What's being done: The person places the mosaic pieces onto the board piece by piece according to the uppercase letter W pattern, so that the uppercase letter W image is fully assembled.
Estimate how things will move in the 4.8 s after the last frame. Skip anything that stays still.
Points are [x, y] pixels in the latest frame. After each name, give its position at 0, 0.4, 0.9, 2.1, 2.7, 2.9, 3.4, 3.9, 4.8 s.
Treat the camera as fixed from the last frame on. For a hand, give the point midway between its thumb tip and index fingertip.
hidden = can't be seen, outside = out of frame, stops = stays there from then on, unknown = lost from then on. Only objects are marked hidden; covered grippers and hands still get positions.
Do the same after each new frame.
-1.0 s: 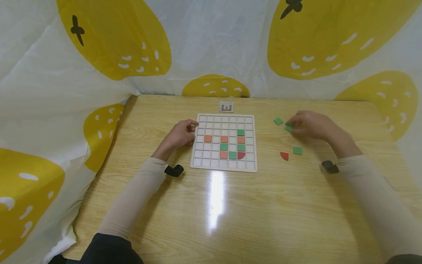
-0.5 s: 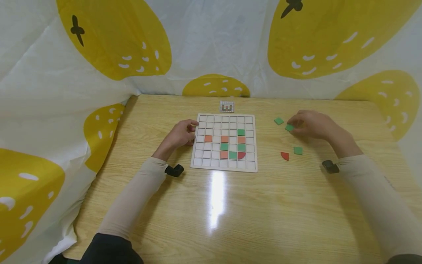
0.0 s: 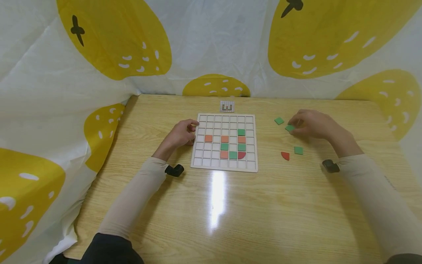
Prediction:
green square tile: [289, 128] [289, 128] [289, 129] [271, 127] [259, 128] [255, 129] [246, 132] [235, 137] [224, 144]
right hand: [295, 130] [295, 130] [296, 130] [278, 129] [265, 129] [261, 130] [251, 133] [242, 139] [229, 145]

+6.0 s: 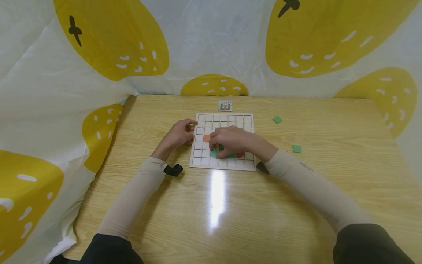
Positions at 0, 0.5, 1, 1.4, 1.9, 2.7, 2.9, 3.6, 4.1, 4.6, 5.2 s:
right hand: [219, 155] [223, 153] [236, 149] [250, 148] [267, 146] [287, 152] [290, 155] [291, 157] [289, 157] stops

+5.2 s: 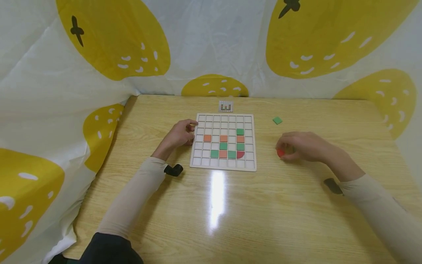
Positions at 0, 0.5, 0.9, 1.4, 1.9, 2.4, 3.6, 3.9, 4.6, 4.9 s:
red quarter-circle tile: [280, 153] [278, 149] [275, 146] [270, 144] [262, 140] [252, 138] [232, 140] [227, 141] [217, 145] [213, 148]
right hand: [287, 157] [285, 152] [281, 149] [276, 146] [268, 143] [257, 142] [236, 142] [231, 144] [220, 148] [216, 151]

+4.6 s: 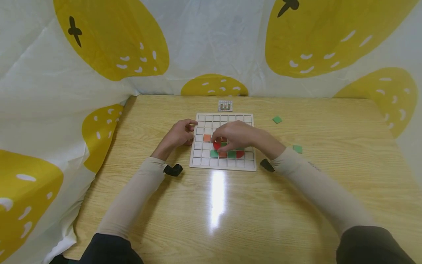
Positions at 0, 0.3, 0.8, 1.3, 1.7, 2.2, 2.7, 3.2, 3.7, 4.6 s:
red quarter-circle tile: [216, 145] [212, 148] [207, 152] stops
right hand: [219, 148] [216, 151] [211, 154] [210, 154] [212, 153] [223, 152] [239, 149] [254, 147] [272, 147] [298, 150]

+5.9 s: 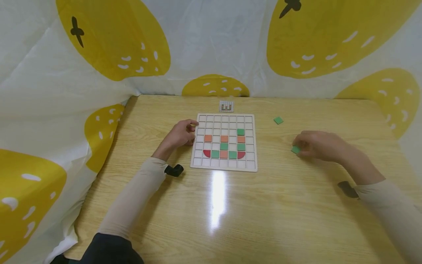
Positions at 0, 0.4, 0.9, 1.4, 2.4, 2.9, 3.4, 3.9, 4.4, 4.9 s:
green square tile: [295, 150] [294, 149] [293, 149] [294, 148] [287, 144] [281, 140] [273, 136] [263, 136] [253, 134] [245, 133]
right hand: [302, 152] [300, 150] [300, 151] [299, 150] [294, 147] [289, 142] [280, 138] [271, 137] [261, 135] [251, 134]

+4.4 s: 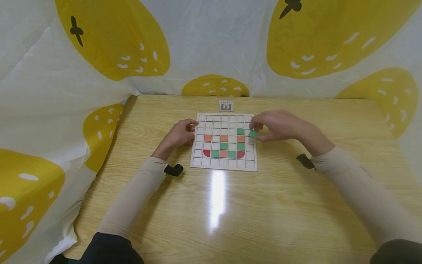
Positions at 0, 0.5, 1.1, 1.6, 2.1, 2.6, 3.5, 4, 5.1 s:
green square tile: [253, 134] [245, 133] [234, 136] [226, 137] [220, 140] [215, 143] [209, 146] stops
right hand: [261, 135] [251, 134] [240, 137] [232, 139] [224, 141] [219, 144] [214, 147] [212, 147] [221, 142]

